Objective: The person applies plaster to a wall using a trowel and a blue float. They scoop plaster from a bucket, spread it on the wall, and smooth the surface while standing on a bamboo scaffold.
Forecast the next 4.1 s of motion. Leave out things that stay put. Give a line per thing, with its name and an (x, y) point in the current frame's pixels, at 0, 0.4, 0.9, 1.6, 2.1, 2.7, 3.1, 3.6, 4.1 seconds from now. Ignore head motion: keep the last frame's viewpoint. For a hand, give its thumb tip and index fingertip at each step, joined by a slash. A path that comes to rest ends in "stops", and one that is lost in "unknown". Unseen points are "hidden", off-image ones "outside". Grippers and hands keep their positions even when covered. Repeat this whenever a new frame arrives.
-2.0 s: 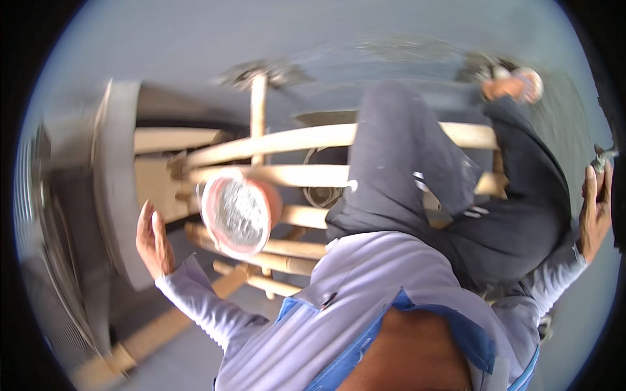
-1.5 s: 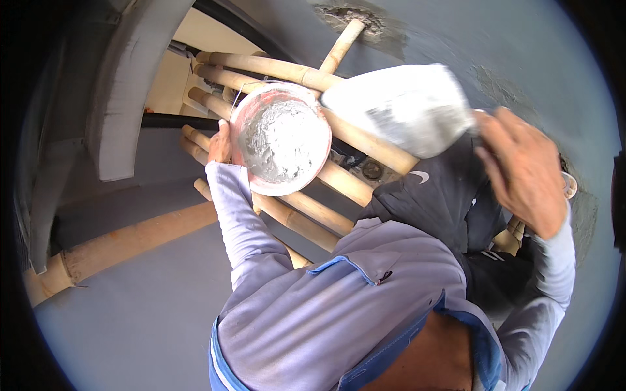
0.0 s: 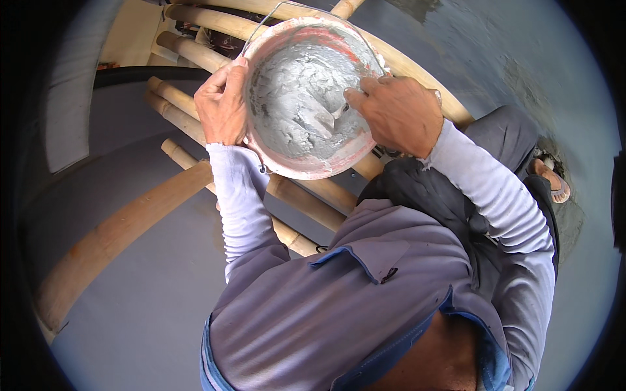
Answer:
pointed metal trowel: (318, 113) (319, 113) (516, 157) (510, 291) (495, 267) (495, 277) (493, 264) (504, 273) (495, 261)
left hand: (243, 62)/(246, 64) (246, 61)/(247, 62) (209, 77)/(219, 92) (509, 146)/(523, 120) (510, 155)/(528, 124) unknown
right hand: (373, 113)/(360, 96) (381, 124)/(371, 108) (524, 223)/(533, 198) (490, 305)/(489, 308) (480, 277)/(478, 279) (480, 289)/(476, 289) (479, 271)/(477, 272) (489, 283)/(485, 282) (481, 267)/(478, 269)

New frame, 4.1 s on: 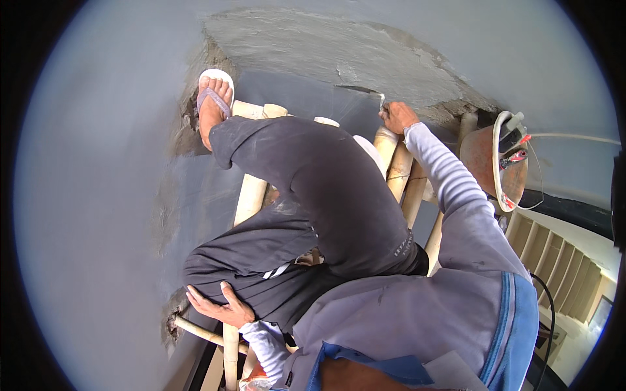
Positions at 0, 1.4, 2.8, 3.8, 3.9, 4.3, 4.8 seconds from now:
pointed metal trowel: (365, 91) (389, 59) (381, 89) (369, 92) (370, 93) (367, 54) (383, 77)
right hand: (381, 113)/(386, 112) (404, 98)/(406, 92) (397, 109)/(400, 109) (387, 111)/(392, 109) (384, 113)/(390, 111) (392, 86)/(394, 85) (404, 99)/(408, 99)

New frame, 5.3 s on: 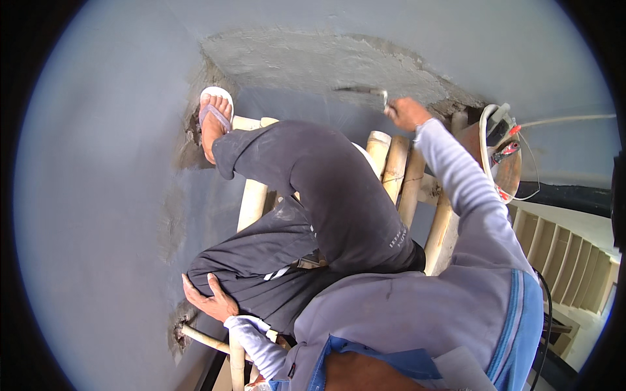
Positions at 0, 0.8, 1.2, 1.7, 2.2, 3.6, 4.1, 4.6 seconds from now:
pointed metal trowel: (368, 91) (359, 65) (390, 54) (372, 55) (383, 70) (365, 97) (366, 57) (353, 20)
right hand: (388, 110)/(392, 107) (384, 92)/(388, 91) (413, 91)/(416, 95) (401, 86)/(401, 87) (407, 99)/(410, 98) (386, 115)/(389, 112) (392, 92)/(393, 90) (384, 71)/(384, 75)

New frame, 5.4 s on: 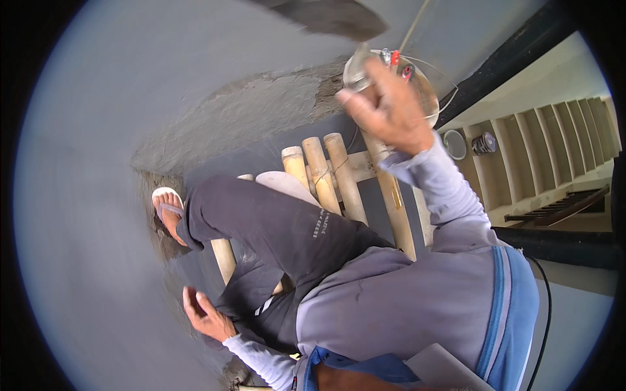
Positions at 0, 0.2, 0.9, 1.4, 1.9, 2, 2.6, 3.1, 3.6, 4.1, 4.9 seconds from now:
pointed metal trowel: (337, 20) (435, 24) (450, 71) (463, 77) (462, 75) (458, 73) (450, 71) (444, 78) (442, 66) stops
blue plastic float: hidden hidden hidden (390, 85) (370, 82) (370, 86) (365, 91) (382, 94) (377, 100) (380, 101) (372, 105)
left hand: (198, 295)/(188, 289) (235, 211)/(231, 197) (397, 112)/(371, 110) (374, 93)/(377, 87) (349, 95)/(344, 76) (348, 101)/(343, 79) (354, 120)/(349, 112) (366, 114)/(362, 103) (359, 109)/(366, 94) (350, 117)/(366, 103) (349, 124)/(359, 110)
right hand: (346, 100)/(353, 80) (422, 74)/(433, 73) (428, 112)/(433, 111) (433, 110)/(434, 112) (434, 112)/(435, 113) (431, 112)/(432, 112) (425, 110)/(427, 111) (420, 112)/(425, 107) (419, 102)/(425, 103) (421, 100)/(425, 105) (417, 97)/(422, 100)

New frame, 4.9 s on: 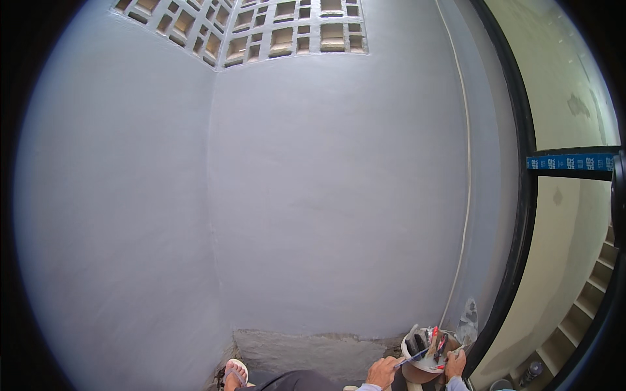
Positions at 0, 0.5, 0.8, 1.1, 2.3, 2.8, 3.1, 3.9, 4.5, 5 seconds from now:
pointed metal trowel: (468, 325) (468, 329) (469, 326) (476, 324) (232, 367) (236, 369) (236, 369) (229, 375) (224, 380) (222, 384)
blue plastic float: (413, 358) (401, 365) (400, 360) (402, 362) hidden hidden hidden hidden hidden hidden
left hand: (397, 369)/(405, 361) (396, 370)/(393, 365) stops
right hand: (449, 354)/(453, 357) (454, 353)/(459, 349) (454, 354)/(455, 356) (457, 352)/(458, 354) outside outside outside outside outside outside

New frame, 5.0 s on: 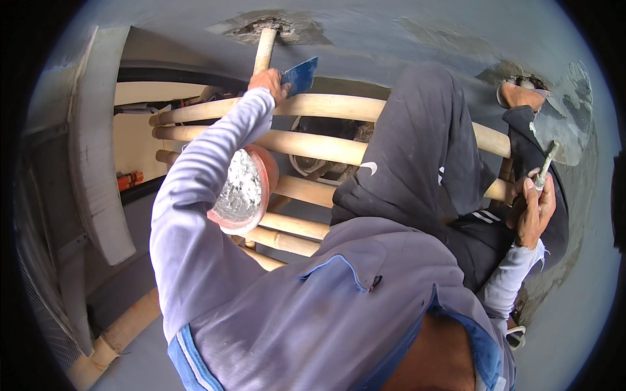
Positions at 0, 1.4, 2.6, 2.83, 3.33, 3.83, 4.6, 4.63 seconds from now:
pointed metal trowel: (563, 125) (549, 116) (239, 135) (227, 170) (225, 165) (232, 169) (250, 180) (249, 182)
blue plastic float: (299, 77) (313, 96) (178, 185) (185, 176) (185, 171) (180, 178) stops
left hand: (286, 76)/(274, 72) (294, 97)/(300, 93) (181, 204)/(179, 198) (187, 196)/(186, 189) (188, 193)/(191, 190) (184, 198)/(186, 193) stops
right hand: (529, 181)/(529, 175) (523, 180)/(523, 177) (298, 130)/(284, 114) (255, 145)/(253, 141) (254, 158)/(256, 147) (264, 168)/(264, 159) (262, 177)/(279, 173) (261, 178)/(278, 175)

